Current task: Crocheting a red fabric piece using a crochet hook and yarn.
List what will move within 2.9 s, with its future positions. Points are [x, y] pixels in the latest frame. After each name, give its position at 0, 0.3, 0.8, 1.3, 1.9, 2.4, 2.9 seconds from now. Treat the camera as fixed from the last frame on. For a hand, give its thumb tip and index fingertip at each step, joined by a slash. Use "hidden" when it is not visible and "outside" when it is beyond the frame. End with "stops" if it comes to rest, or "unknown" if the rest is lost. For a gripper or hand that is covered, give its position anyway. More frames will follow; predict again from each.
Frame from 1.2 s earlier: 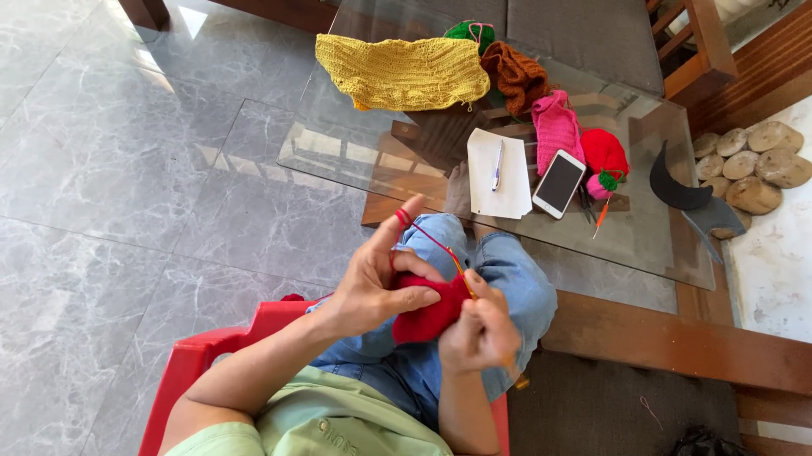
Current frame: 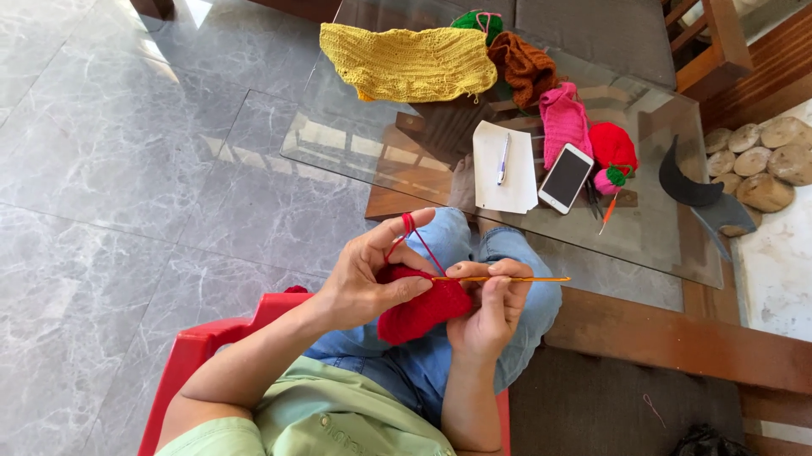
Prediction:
red crocheted fabric piece: [422, 308] [421, 303] [412, 279] [427, 303] [432, 313] [421, 313] [423, 307]
golden-orange crochet hook: [502, 279] [506, 285] [468, 336] [511, 324] [510, 284] [487, 311] [510, 307]
left hand: [430, 290]/[431, 214] [426, 288]/[430, 216] [432, 272]/[426, 209] [435, 289]/[436, 221] [430, 269]/[444, 240] [454, 284]/[445, 218] [436, 274]/[440, 225]
right hand: [508, 278]/[500, 274] [506, 283]/[503, 279] [453, 300]/[448, 306] [503, 317]/[499, 308] [508, 283]/[499, 279] [460, 282]/[465, 281] [498, 293]/[496, 290]

